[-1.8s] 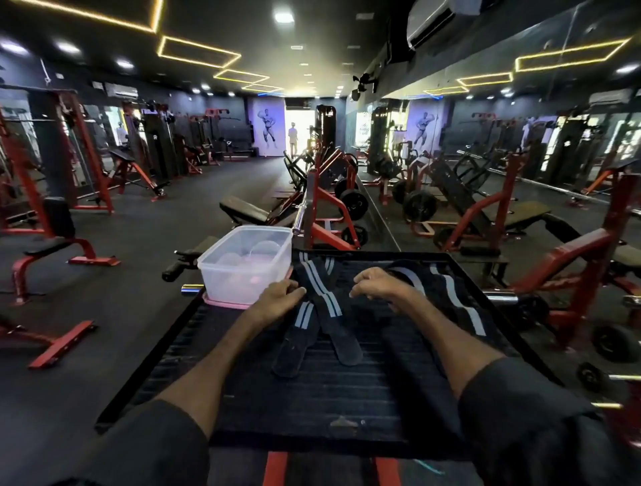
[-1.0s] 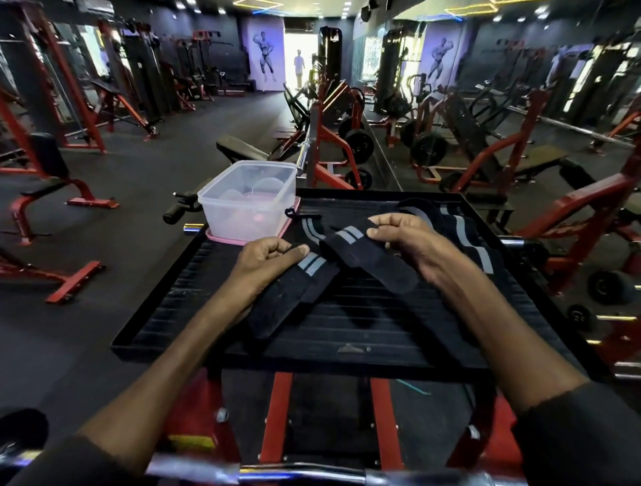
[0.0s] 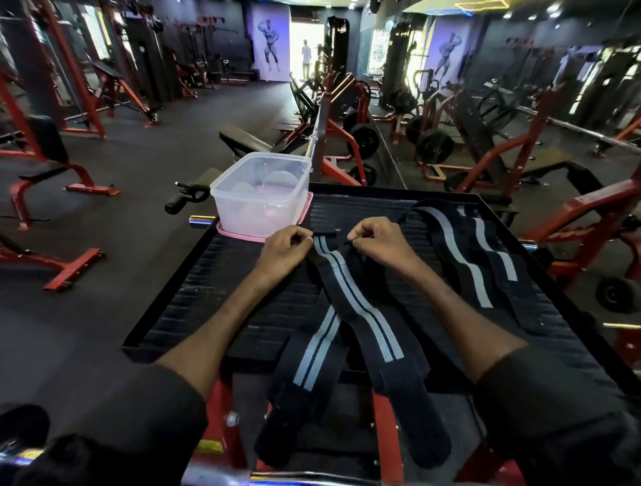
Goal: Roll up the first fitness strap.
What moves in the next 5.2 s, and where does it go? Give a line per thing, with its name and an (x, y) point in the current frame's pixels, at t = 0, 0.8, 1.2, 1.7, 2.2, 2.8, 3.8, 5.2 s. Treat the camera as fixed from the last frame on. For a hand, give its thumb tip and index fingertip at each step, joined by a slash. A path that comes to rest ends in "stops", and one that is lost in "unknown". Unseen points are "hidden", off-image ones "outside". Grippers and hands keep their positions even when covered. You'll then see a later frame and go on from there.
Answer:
black strap with grey stripes: (372, 326) (358, 314) (371, 309) (373, 318) (375, 325) (377, 326) (374, 339) (382, 341)
left hand: (310, 239)/(312, 237) (310, 224)/(298, 205) (387, 223)/(391, 219) (393, 233)/(395, 230) (386, 229)/(386, 218) (378, 239)/(379, 222) (374, 265)/(377, 244) (368, 253)/(374, 247)
right hand: (354, 245)/(347, 244) (338, 213)/(331, 209) (405, 213)/(401, 202) (406, 212)/(399, 223) (401, 229)/(398, 225) (399, 219)/(392, 220) (391, 267)/(386, 252) (395, 250)/(384, 239)

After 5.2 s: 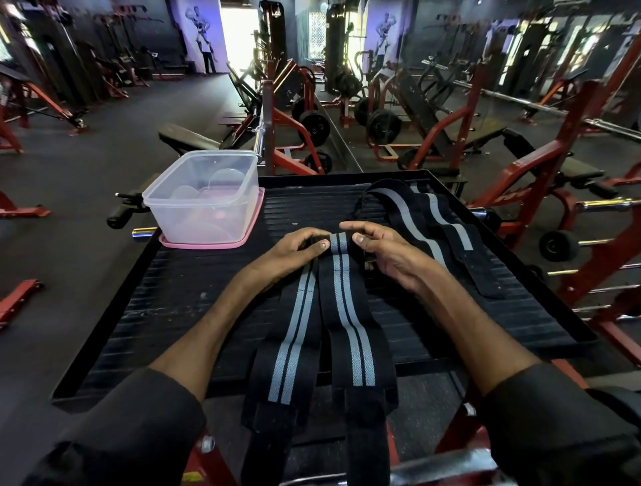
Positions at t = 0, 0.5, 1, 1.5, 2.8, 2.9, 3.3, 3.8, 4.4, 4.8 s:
black strap with grey stripes: (353, 331) (358, 334) (355, 333) (358, 331) (361, 320) (360, 317) (354, 310) (358, 292) (360, 287) (362, 281)
left hand: (326, 244)/(331, 237) (336, 266)/(334, 240) (336, 271)/(337, 251) (343, 276)/(340, 246) (343, 269)/(338, 240) (348, 267)/(342, 237) (349, 257)/(349, 241) (350, 282)/(348, 246) (351, 258)/(349, 245) (355, 284)/(347, 246)
right hand: (353, 237)/(340, 227) (344, 240)/(340, 239) (343, 250)/(341, 246) (349, 246)/(343, 244) (355, 241)/(348, 247) (356, 241)/(349, 244) (359, 247)/(351, 245) (364, 247)/(354, 245) (367, 252)/(358, 240) (374, 247)/(356, 241)

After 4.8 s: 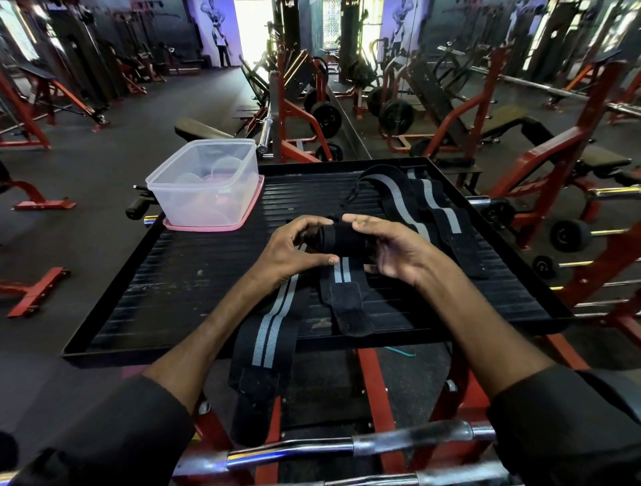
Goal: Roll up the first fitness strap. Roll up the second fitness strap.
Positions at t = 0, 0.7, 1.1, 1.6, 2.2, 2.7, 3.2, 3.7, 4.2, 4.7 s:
black strap with grey stripes: (344, 259) (344, 249) (343, 245) (343, 238) (340, 243) (340, 232) (339, 247) (351, 257) (388, 244) (387, 244)
black strap with grey stripes: (270, 325) (270, 325) (270, 325) (270, 325) (270, 325) (270, 325) (270, 325) (270, 325) (270, 325) (277, 304)
left hand: (335, 261)/(329, 226) (337, 255)/(333, 228) (337, 266)/(332, 227) (337, 243)/(339, 231) (338, 269)/(336, 224) (337, 241)/(332, 211) (337, 275)/(335, 228) (345, 282)/(350, 237) (306, 233)/(309, 213) (292, 225)/(297, 206)
right hand: (353, 227)/(340, 221) (353, 257)/(343, 223) (349, 237)/(340, 230) (352, 247)/(346, 220) (350, 244)/(344, 224) (338, 232)/(342, 213) (355, 266)/(344, 225) (355, 293)/(346, 243) (379, 273)/(390, 231) (334, 221)/(330, 193)

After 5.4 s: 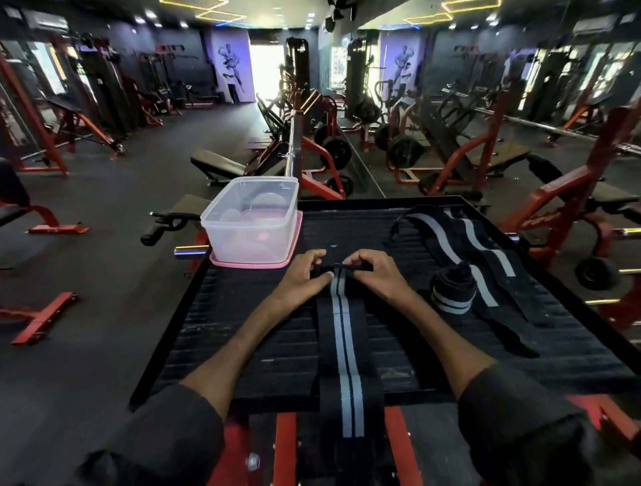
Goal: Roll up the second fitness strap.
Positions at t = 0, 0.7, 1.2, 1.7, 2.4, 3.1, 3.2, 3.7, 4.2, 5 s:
left hand: (329, 277)/(325, 256) (328, 284)/(333, 271) (327, 287)/(327, 273) (330, 281)/(329, 265) (330, 289)/(331, 273) (328, 287)/(331, 277) (327, 283)/(331, 277) (330, 301)/(332, 282) (338, 299)/(336, 272) (333, 308)/(333, 283)
right hand: (358, 277)/(345, 269) (341, 269)/(338, 273) (345, 284)/(341, 273) (343, 267)/(342, 275) (346, 282)/(338, 266) (341, 276)/(338, 274) (343, 279)/(338, 273) (349, 296)/(340, 276) (347, 271)/(346, 279) (348, 290)/(341, 273)

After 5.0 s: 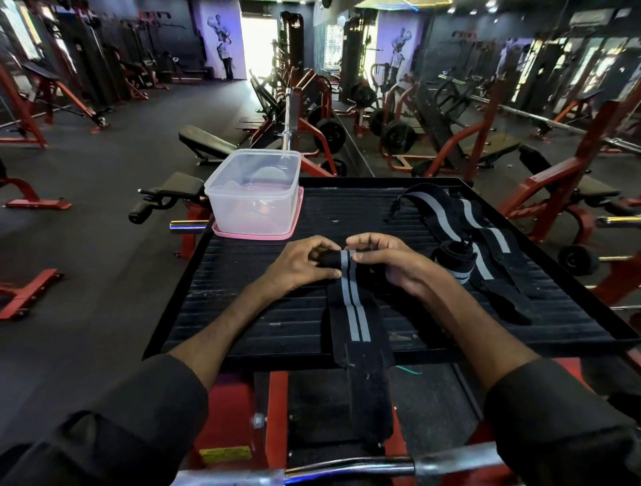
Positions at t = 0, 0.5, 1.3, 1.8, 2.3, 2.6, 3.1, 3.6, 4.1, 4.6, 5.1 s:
black strap with grey stripes: (355, 306) (342, 298) (347, 284) (347, 279) (344, 271) (340, 262) (346, 260) (347, 255) (348, 253) (350, 249) (349, 242)
left hand: (338, 278)/(338, 253) (337, 266)/(337, 243) (339, 279)/(336, 251) (337, 276)/(338, 247) (339, 282)/(339, 246) (336, 272)/(339, 236) (341, 265)/(338, 248) (346, 273)/(341, 237) (343, 259)/(343, 244) (346, 271)/(342, 230) (344, 271)/(342, 241)
right hand: (354, 260)/(347, 244) (349, 251)/(348, 251) (355, 253)/(347, 243) (350, 261)/(348, 248) (356, 255)/(347, 240) (347, 255)/(347, 252) (355, 278)/(346, 243) (350, 249)/(345, 249) (354, 274)/(348, 239) (356, 261)/(351, 236) (359, 267)/(350, 236)

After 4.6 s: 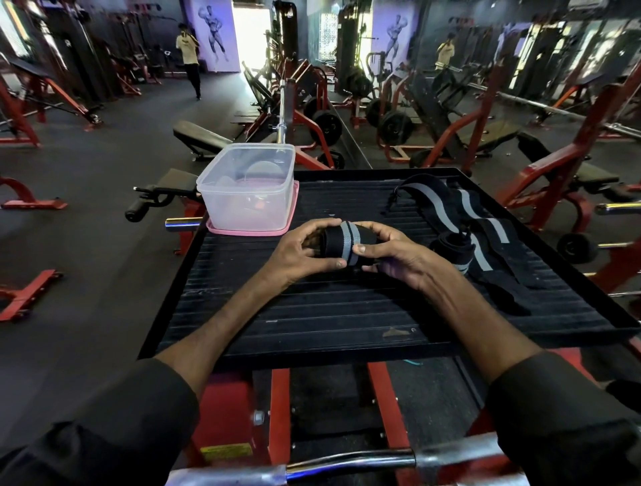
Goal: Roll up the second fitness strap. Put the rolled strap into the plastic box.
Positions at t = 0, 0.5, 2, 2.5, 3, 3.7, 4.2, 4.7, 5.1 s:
black strap with grey stripes: (453, 252) (453, 252) (409, 212) (275, 135) (254, 183) (267, 221) stops
black strap with grey stripes: (347, 243) (346, 236) (367, 208) (221, 130) (213, 176) (233, 225) stops
clear plastic box with pink lid: (248, 188) (248, 188) (248, 188) (248, 188) (248, 188) (248, 188) (247, 201) (242, 223) (254, 227)
left hand: (342, 266)/(338, 224) (341, 266)/(338, 236) (352, 233)/(343, 197) (239, 158)/(219, 136) (240, 189)/(223, 186) (229, 180)/(225, 174) (211, 197)/(203, 186) (192, 220)/(186, 203) (229, 195)/(224, 178)
right hand: (352, 255)/(347, 230) (356, 261)/(346, 230) (384, 236)/(390, 203) (263, 167)/(274, 136) (254, 196)/(258, 183) (283, 177)/(282, 162) (281, 190)/(276, 214) (266, 222)/(276, 236) (301, 226)/(301, 227)

